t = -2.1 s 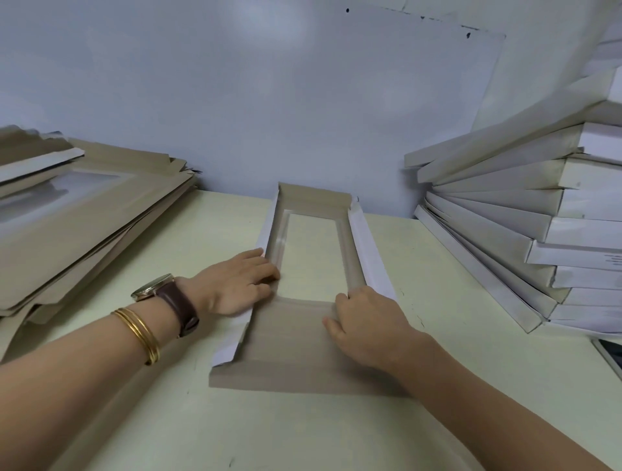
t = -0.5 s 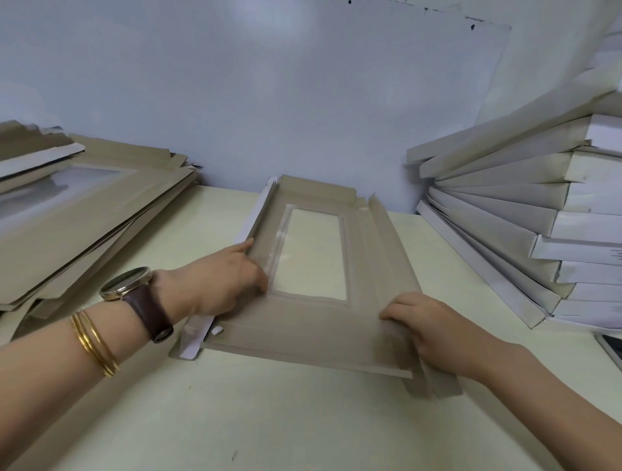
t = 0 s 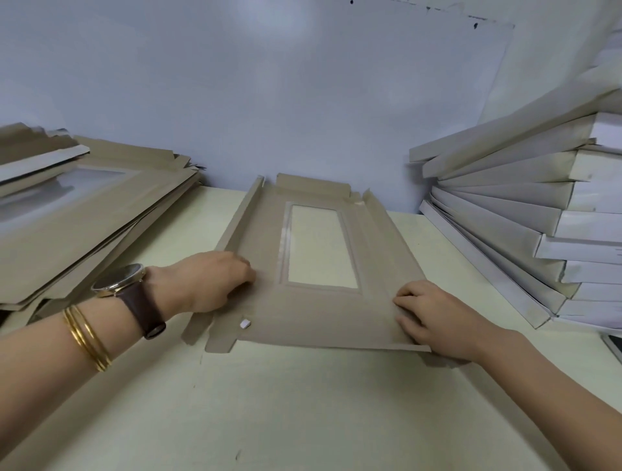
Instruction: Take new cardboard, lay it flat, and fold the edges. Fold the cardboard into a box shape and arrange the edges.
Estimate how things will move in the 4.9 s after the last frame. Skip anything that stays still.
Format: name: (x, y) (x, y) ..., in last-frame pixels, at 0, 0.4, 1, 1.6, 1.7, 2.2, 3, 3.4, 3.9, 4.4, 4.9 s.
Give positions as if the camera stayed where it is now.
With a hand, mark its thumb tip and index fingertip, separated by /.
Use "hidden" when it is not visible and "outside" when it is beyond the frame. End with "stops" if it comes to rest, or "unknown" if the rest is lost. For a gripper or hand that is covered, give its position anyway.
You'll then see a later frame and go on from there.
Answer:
left hand: (225, 280)/(250, 284) (274, 343)/(288, 298) (263, 343)/(291, 298) (276, 302)/(282, 289) (276, 293)/(282, 274) (289, 296)/(313, 265) (291, 290)/(281, 262) (279, 284)/(265, 265) (291, 260)/(274, 270) (329, 368)/(331, 308) (349, 362)/(346, 300)
right hand: (396, 310)/(396, 310) (395, 292)/(396, 304) (421, 393)/(383, 311) (403, 308)/(412, 325) (401, 302)/(415, 322) (387, 294)/(384, 263) (355, 307)/(368, 282) (368, 309)/(384, 282) (407, 270)/(397, 271) (360, 337)/(352, 307) (336, 347)/(336, 296)

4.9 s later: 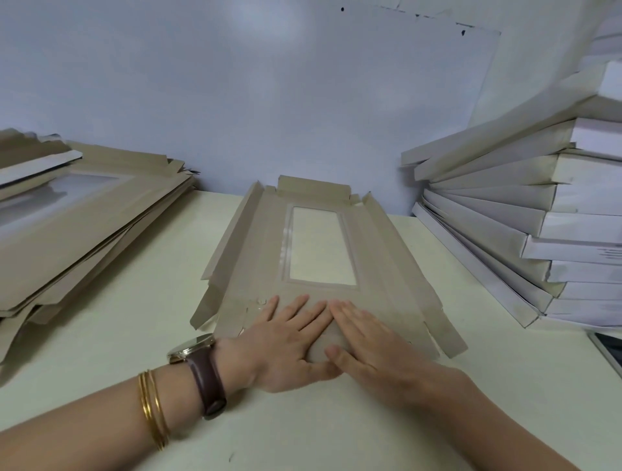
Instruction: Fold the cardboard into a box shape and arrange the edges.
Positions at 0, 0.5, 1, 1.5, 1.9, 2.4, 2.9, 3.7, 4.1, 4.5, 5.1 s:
left hand: (342, 362)/(338, 302) (310, 363)/(324, 313) (304, 368)/(321, 320) (287, 317)/(289, 320) (287, 315)/(305, 281) (323, 336)/(327, 291) (310, 341)/(303, 291) (285, 340)/(278, 287) (284, 333)/(279, 285) (287, 325)/(295, 289) (282, 291)/(269, 306)
right hand: (329, 349)/(329, 298) (361, 369)/(345, 317) (361, 371)/(343, 326) (367, 325)/(373, 335) (366, 319)/(358, 288) (308, 334)/(319, 291) (339, 348)/(341, 299) (374, 349)/(375, 301) (382, 345)/(386, 300) (379, 335)/(370, 304) (382, 300)/(383, 315)

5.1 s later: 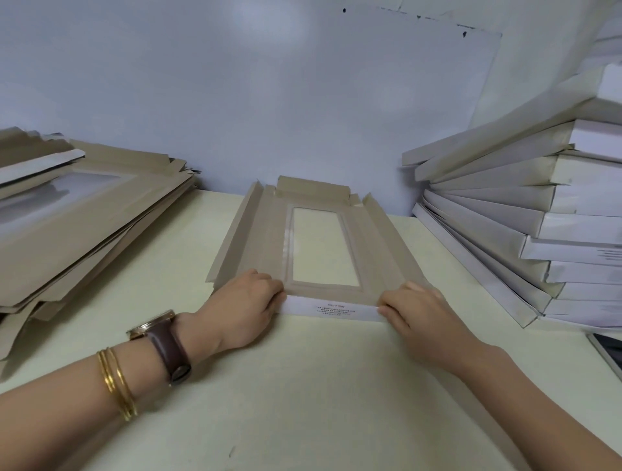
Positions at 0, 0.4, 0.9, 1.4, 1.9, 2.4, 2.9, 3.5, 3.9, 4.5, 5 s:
brown cardboard box blank with window: (321, 252) (321, 251) (321, 252) (322, 253) (320, 252) (321, 252) (321, 251) (314, 255) (313, 261) (308, 270) (319, 294)
left hand: (283, 290)/(269, 305) (282, 284)/(283, 285) (331, 303)/(334, 273) (324, 308)/(322, 275) (302, 299)/(291, 270) (296, 298)/(284, 270) (295, 296)/(286, 270) (312, 293)/(307, 299) (316, 298)/(287, 290) (281, 316)/(274, 273) (215, 312)/(264, 280)
right hand: (381, 300)/(383, 314) (376, 295)/(383, 305) (323, 295)/(329, 275) (317, 308)/(328, 283) (349, 314)/(358, 284) (380, 307)/(386, 284) (382, 302)/(370, 271) (335, 308)/(341, 313) (315, 308)/(330, 330) (365, 285)/(353, 266) (386, 323)/(363, 267)

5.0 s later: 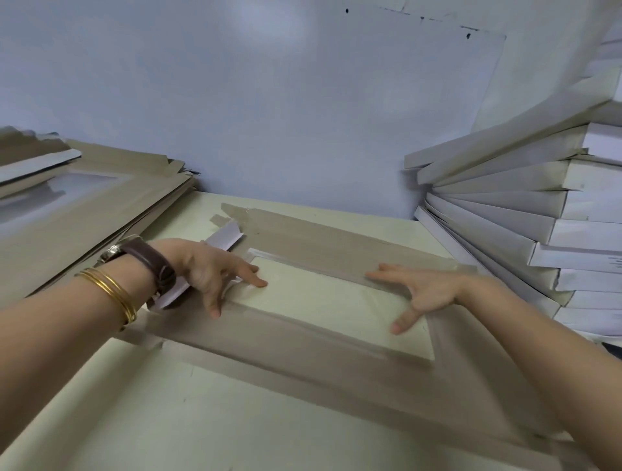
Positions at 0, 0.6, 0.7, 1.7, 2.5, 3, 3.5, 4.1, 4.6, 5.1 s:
brown cardboard box blank with window: (321, 300) (320, 282) (319, 276) (332, 257) stops
left hand: (213, 320)/(264, 285) (284, 295)/(302, 278) (306, 307)/(314, 290) (300, 294)/(291, 265) (264, 353)/(307, 309) (283, 341)/(305, 312) (287, 296)/(281, 285) (329, 308)/(326, 274) (336, 315)/(340, 280) (314, 303)/(300, 272)
right hand: (390, 331)/(366, 272) (351, 316)/(365, 277) (342, 309)/(363, 276) (359, 291)/(367, 284) (408, 354)/(384, 317) (399, 351)/(387, 321) (396, 310)/(400, 294) (344, 302)/(348, 278) (320, 305)/(325, 282) (335, 314)/(348, 288)

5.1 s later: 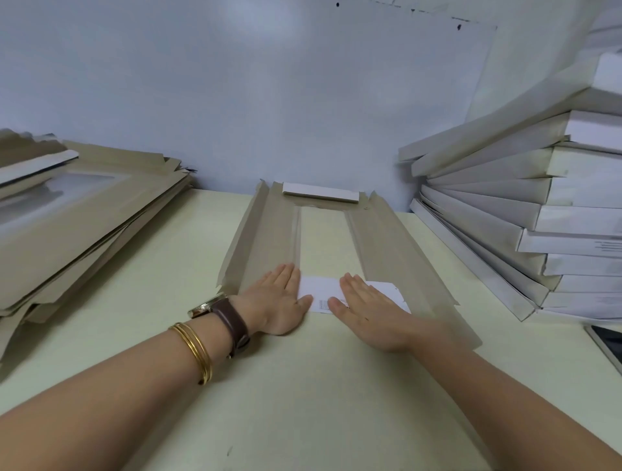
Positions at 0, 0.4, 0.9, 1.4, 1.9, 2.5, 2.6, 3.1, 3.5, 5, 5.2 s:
left hand: (310, 293)/(296, 265) (309, 293)/(292, 265) (294, 288)/(274, 261) (296, 288)/(286, 275) (308, 293)/(301, 254) (330, 336)/(341, 292) (333, 343)/(344, 296) (340, 357)/(345, 299) (340, 360)/(342, 308) (303, 350)/(298, 329) (298, 335)/(298, 332)
right hand: (330, 304)/(343, 279) (364, 302)/(377, 278) (375, 301)/(396, 279) (379, 302)/(390, 287) (396, 302)/(404, 265) (404, 329)/(382, 324) (390, 340)/(382, 329) (317, 349)/(328, 294) (335, 362)/(337, 302) (396, 353)/(375, 332) (397, 342)/(377, 330)

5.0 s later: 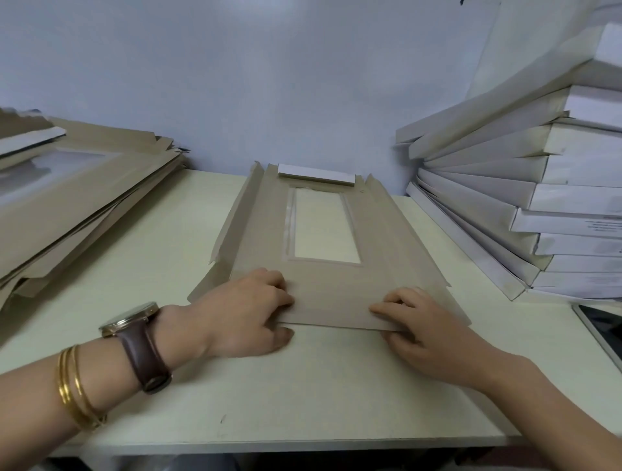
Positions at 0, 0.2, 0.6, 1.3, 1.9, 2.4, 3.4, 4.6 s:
left hand: (297, 326)/(292, 307) (291, 312)/(292, 309) (281, 285)/(284, 285) (337, 304)/(347, 261) (333, 310)/(326, 268) (316, 313)/(298, 265) (304, 298)/(297, 288) (290, 269)/(302, 259)
right hand: (388, 330)/(368, 310) (390, 319)/(370, 308) (380, 300)/(381, 300) (313, 291)/(327, 257) (318, 304)/(332, 272) (381, 316)/(385, 278) (380, 304)/(376, 302) (375, 287)/(384, 277)

